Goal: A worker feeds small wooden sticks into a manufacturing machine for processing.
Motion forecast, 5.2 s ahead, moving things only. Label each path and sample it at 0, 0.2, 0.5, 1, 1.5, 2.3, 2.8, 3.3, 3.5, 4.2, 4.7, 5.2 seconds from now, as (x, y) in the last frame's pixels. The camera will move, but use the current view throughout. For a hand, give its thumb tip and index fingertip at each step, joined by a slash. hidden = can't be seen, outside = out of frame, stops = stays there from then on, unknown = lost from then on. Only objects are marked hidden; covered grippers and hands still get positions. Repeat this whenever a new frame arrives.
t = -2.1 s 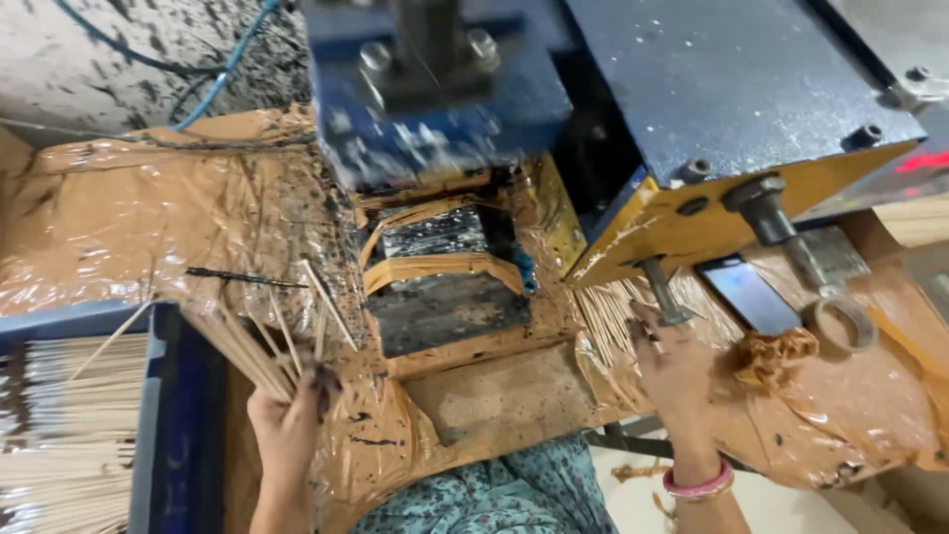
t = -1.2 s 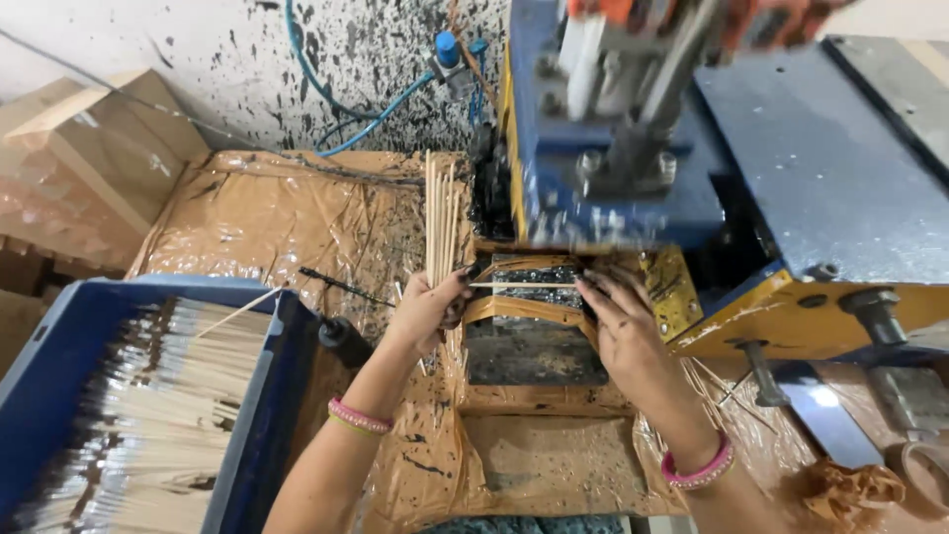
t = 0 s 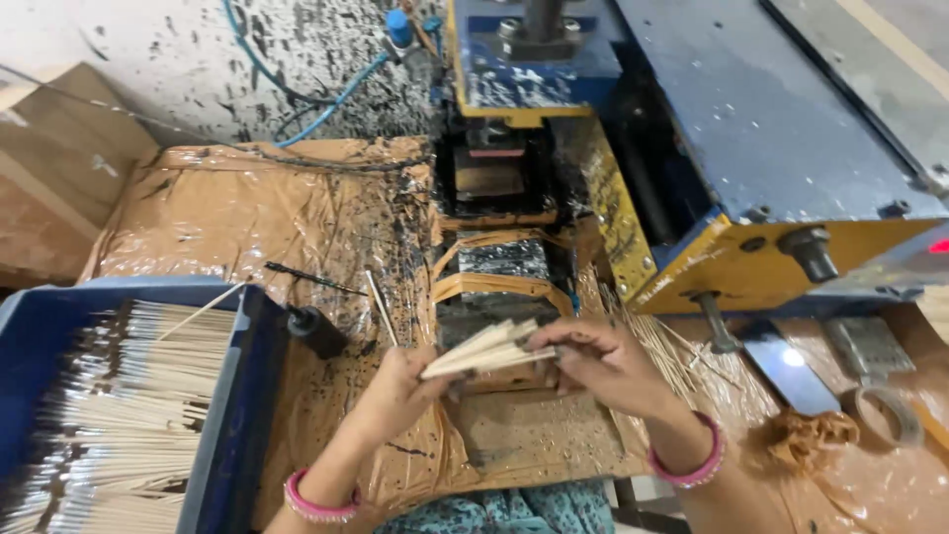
small bundle of wooden sticks: (472, 353) (455, 325) (316, 401) (365, 290) (390, 213) (363, 222) (491, 398) (371, 212) (377, 211) (350, 384) (366, 223) (391, 219)
thin wooden stick: (512, 360) (489, 343) (485, 362) (481, 310) (481, 256) (477, 271) hidden hidden hidden hidden hidden hidden
left hand: (453, 374)/(450, 377) (438, 356)/(436, 361) (342, 415)/(352, 411) (399, 311)/(416, 312) (414, 248)/(431, 231) (393, 263)/(410, 260) (460, 421)/(465, 410) (398, 250)/(401, 261) (407, 249)/(407, 265) (385, 399)/(395, 391) (395, 263)/(401, 278) (420, 256)/(423, 273)
right hand: (557, 355)/(536, 334) (544, 346)/(525, 328) (559, 354)/(547, 340) (555, 308)/(539, 292) (553, 274)/(537, 247) (585, 294)/(573, 267) (586, 395)/(580, 359) (538, 253)/(517, 237) (553, 274)/(537, 260) (642, 383)/(640, 375) (545, 269)/(520, 254) (557, 280)/(555, 272)

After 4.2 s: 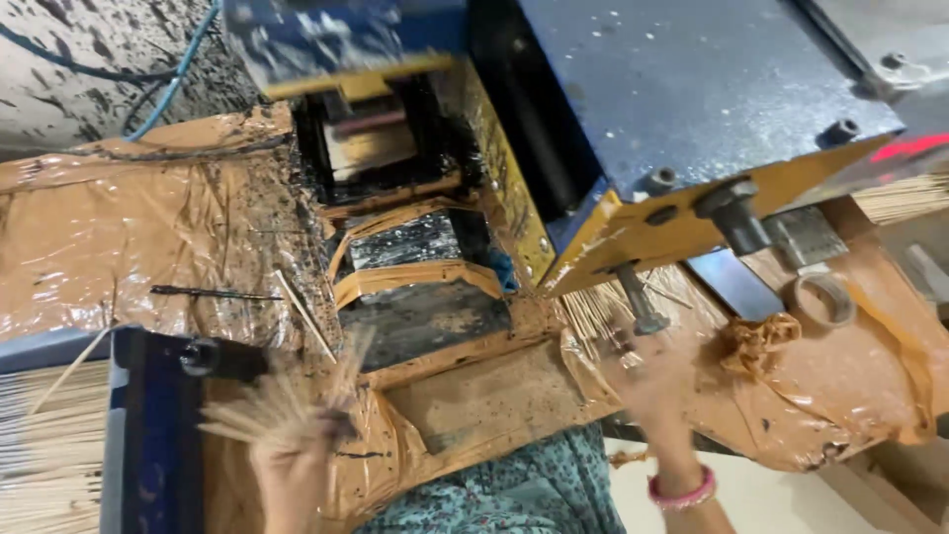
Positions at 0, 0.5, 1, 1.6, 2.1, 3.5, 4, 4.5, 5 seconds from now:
small bundle of wooden sticks: (289, 412) (265, 230) (295, 218) (421, 387) (271, 207) (281, 240) (293, 217) (241, 371) (288, 254)
thin wooden stick: hidden hidden hidden hidden hidden (404, 261) (374, 250) hidden hidden
left hand: (333, 418)/(343, 408) (313, 269)/(324, 284) (341, 255)/(348, 273) (386, 405)/(392, 401) (331, 248)/(342, 265) (325, 276)/(337, 293) (341, 246)/(346, 259) (288, 382)/(292, 379) (317, 292)/(329, 312)
right hand: (604, 347)/(602, 337) (480, 254)/(448, 242) (504, 249)/(501, 240) (537, 360)/(541, 314) (493, 235)/(459, 214) (494, 261)/(467, 252) (502, 262)/(481, 236) (637, 340)/(642, 320) (481, 266)/(459, 249)

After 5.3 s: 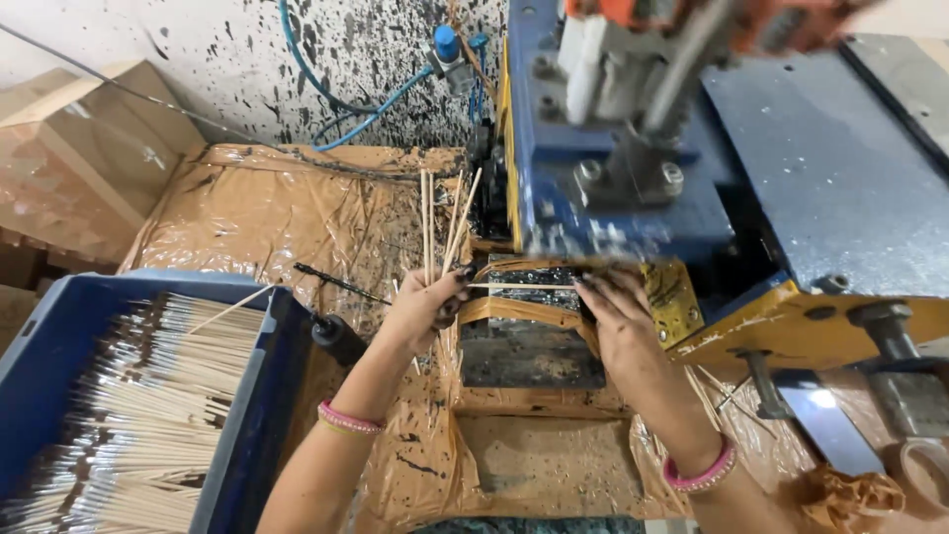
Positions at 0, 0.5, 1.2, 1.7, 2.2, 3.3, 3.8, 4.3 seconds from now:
small bundle of wooden sticks: (440, 237) (436, 268) (456, 290) (448, 246) (353, 338) (443, 247) (418, 349) (445, 261)
thin wooden stick: (520, 286) (557, 323) hidden hidden hidden hidden hidden hidden
thin wooden stick: hidden hidden (527, 336) (496, 292) hidden hidden hidden hidden
left hand: (457, 275)/(457, 292) (424, 305)/(433, 329) (448, 332)/(448, 352) (465, 279)/(463, 296) (365, 363)/(378, 353) (462, 281)/(461, 295) (428, 379)/(438, 375) (440, 304)/(439, 327)
right hand: (602, 310)/(581, 283) (654, 361)/(643, 336) (604, 351)/(595, 334) (609, 328)/(601, 320) (702, 412)/(707, 392) (601, 325)/(597, 320) (718, 452)/(738, 437) (588, 335)/(570, 320)

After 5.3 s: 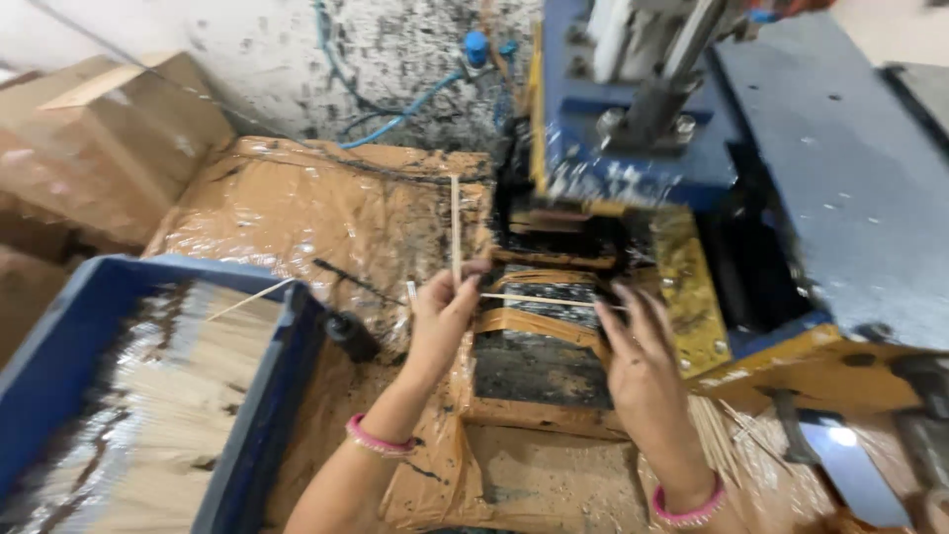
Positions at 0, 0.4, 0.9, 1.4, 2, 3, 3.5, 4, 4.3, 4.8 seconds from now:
small bundle of wooden sticks: (455, 240) (471, 246) (466, 237) (416, 314) (527, 311) hidden hidden hidden hidden hidden
large fanned bundle of wooden sticks: hidden hidden hidden hidden hidden hidden (193, 386) (309, 420) (369, 448) (420, 278)
left hand: (473, 281)/(488, 271) (479, 278)/(489, 301) (483, 273)/(485, 299) (414, 358)/(430, 342) (463, 298)/(470, 316) (189, 379)/(207, 362) (157, 405)/(160, 394) (338, 438)/(336, 422) (413, 446)/(421, 438) (457, 326)/(461, 311)
right hand: (619, 340)/(598, 302) (617, 334)/(598, 303) (624, 337)/(619, 316) (736, 452)/(740, 428) (616, 335)/(594, 314) unknown

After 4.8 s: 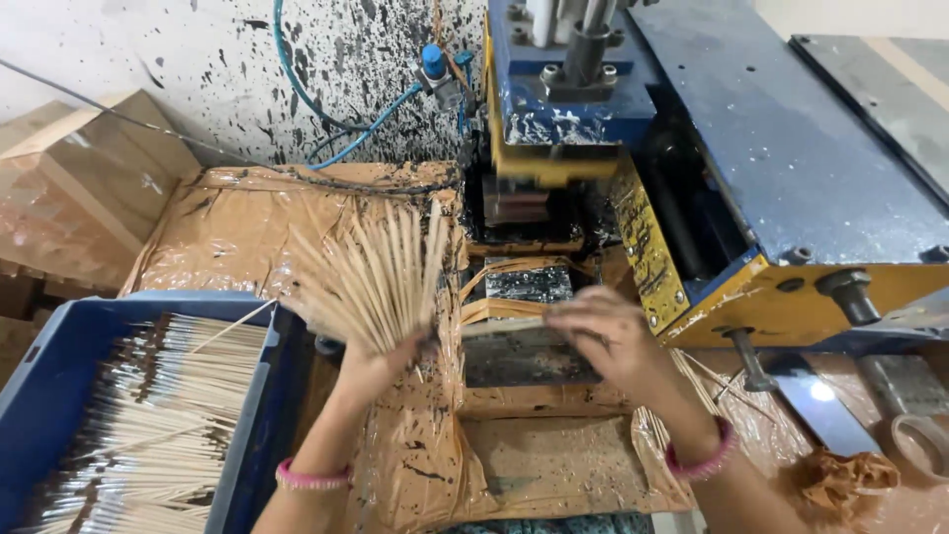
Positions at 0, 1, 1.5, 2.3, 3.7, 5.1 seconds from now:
large fanned bundle of wooden sticks: (378, 289) (394, 256) (391, 442) (408, 227) (400, 230) (388, 229)
thin wooden stick: (501, 326) (485, 286) hidden hidden hidden hidden
left hand: (421, 331)/(424, 317) (431, 306)/(434, 292) (393, 452)/(393, 441) (445, 276)/(447, 266) (442, 278)/(447, 266) (426, 277)/(429, 263)
right hand: (564, 329)/(548, 321) (595, 316)/(585, 296) (647, 405)/(650, 370) (589, 319)/(584, 305) (584, 310)/(566, 278) (582, 291)/(552, 265)

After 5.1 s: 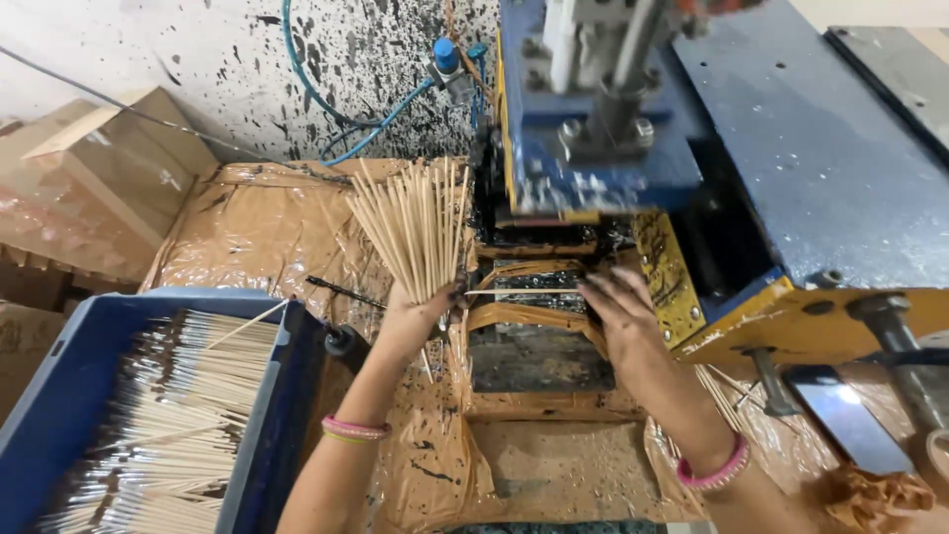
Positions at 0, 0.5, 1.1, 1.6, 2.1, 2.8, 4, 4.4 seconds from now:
large fanned bundle of wooden sticks: (415, 240) (412, 271) (450, 419) (402, 245) (428, 273) (434, 319) (352, 375) (437, 298)
thin wooden stick: (522, 291) (499, 295) hidden hidden hidden hidden hidden hidden
left hand: (452, 290)/(455, 276) (453, 317)/(457, 310) (479, 448)/(480, 423) (445, 284)/(453, 274) (463, 318)/(465, 303) (462, 372)/(470, 357) (410, 408)/(420, 396) (462, 365)/(473, 342)
right hand: (613, 311)/(582, 284) (623, 327)/(613, 311) (638, 437)/(633, 392) (592, 302)/(569, 285) (629, 337)/(622, 322) (621, 390)/(611, 374) (728, 447)/(725, 433) (629, 378)/(619, 355)

